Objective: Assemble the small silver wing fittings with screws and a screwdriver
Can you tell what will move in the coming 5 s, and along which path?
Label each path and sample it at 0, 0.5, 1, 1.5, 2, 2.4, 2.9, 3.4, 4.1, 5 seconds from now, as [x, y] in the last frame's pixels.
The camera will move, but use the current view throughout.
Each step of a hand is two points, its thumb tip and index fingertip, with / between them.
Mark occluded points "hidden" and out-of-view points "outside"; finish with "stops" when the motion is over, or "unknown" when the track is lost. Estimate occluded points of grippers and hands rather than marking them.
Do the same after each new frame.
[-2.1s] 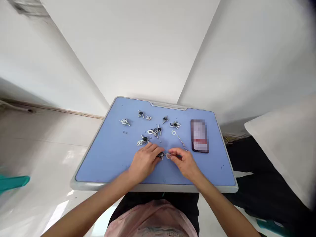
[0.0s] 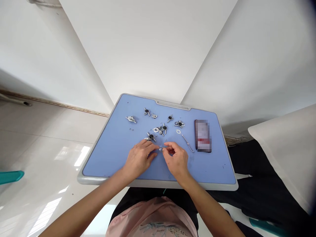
silver wing fitting with black center: [161, 149] [170, 152] stops
silver oval cover plate: [169, 152] [170, 151] [173, 144] [176, 144] [171, 155] [170, 156] [182, 148] [181, 156] [171, 150] [170, 150]
left hand: [154, 152]/[158, 149] [157, 154]/[162, 150] [161, 152]/[165, 148] [161, 152]/[165, 148] [171, 150]/[170, 153] [171, 155]/[170, 152] [167, 153]/[168, 146] [166, 150]/[176, 149] [163, 149]/[173, 141] [169, 150]/[171, 149]
right hand: [165, 148]/[164, 145] [173, 149]/[172, 147] [175, 142]/[174, 141] [179, 144]/[178, 143] [178, 163]/[171, 164] [178, 156]/[174, 158] [185, 151]/[184, 154] [187, 157]/[184, 159] [176, 149]/[174, 153] [175, 152]/[172, 151]

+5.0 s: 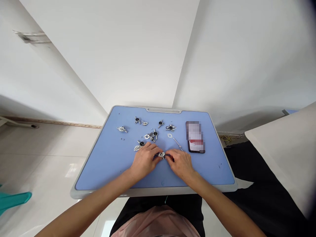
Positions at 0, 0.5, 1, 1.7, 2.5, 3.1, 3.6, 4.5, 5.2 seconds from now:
right hand: [167, 156]/[165, 155] [165, 157]/[164, 159] [179, 149]/[177, 149] [161, 145]/[160, 147] [164, 153]/[163, 155] [163, 153]/[163, 155] [161, 153]/[163, 155] [178, 148]/[177, 147] [184, 155]/[183, 157]

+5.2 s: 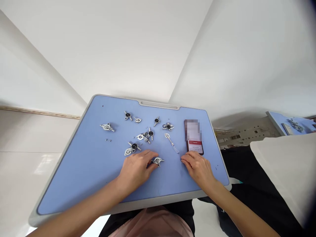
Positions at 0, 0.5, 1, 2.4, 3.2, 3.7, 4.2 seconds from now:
tiny silver screw: [181, 159] [181, 161] [174, 164] [162, 160] [180, 161] [179, 158] [172, 160]
right hand: [183, 158]/[181, 160] [184, 161]/[182, 161] [177, 162]/[174, 159] [163, 160]/[161, 163] [185, 164]/[182, 162] [183, 160]/[180, 160] [175, 160]/[172, 160]

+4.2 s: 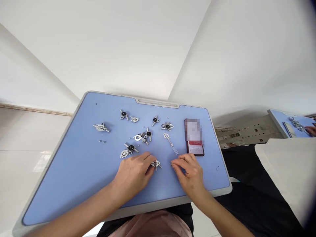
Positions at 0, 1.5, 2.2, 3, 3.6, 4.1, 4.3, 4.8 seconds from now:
small clear-handled screwdriver: [173, 147] [173, 147] [173, 147] [170, 166] [167, 165] [166, 166] [166, 167] [163, 164]
tiny silver screw: [171, 163] [158, 162] [158, 163] [159, 163] hidden hidden hidden hidden
right hand: [174, 163]/[171, 163] [159, 160]/[157, 164] [164, 160]/[158, 158] [180, 167]/[171, 166] [178, 164]/[170, 166] [181, 165]/[172, 168] [170, 169]/[173, 171] [164, 165]/[173, 163]

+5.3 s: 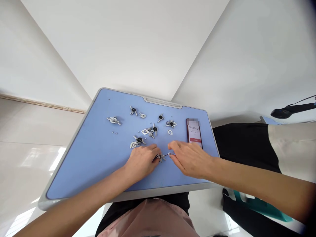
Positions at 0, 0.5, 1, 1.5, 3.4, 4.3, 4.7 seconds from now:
small clear-handled screwdriver: [169, 154] [169, 154] [168, 157] [169, 156] [168, 159] [164, 160] [170, 156]
right hand: [170, 154]/[172, 150] [168, 150]/[177, 152] [168, 156]/[178, 155] [170, 157]/[173, 152] [176, 160]/[176, 162] [176, 162]/[172, 165] [170, 147]/[174, 156]

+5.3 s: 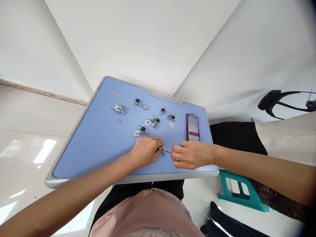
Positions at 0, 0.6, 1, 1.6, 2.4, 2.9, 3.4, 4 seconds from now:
small clear-handled screwdriver: [170, 153] [170, 148] [172, 148] [173, 149] [173, 143] [178, 143] [180, 144] [185, 152]
left hand: [158, 149]/[161, 150] [159, 150]/[161, 150] [159, 150]/[161, 149] [158, 150]/[161, 150] [157, 149]/[157, 151] [150, 143]/[152, 144] [146, 136]/[147, 138] [179, 163]/[167, 170]
right hand: [177, 158]/[176, 160] [172, 143]/[177, 145] [173, 144]/[181, 148] [175, 144]/[180, 153] [173, 153]/[171, 143] [180, 150]/[177, 143] [182, 150]/[179, 144] [188, 156]/[184, 143]

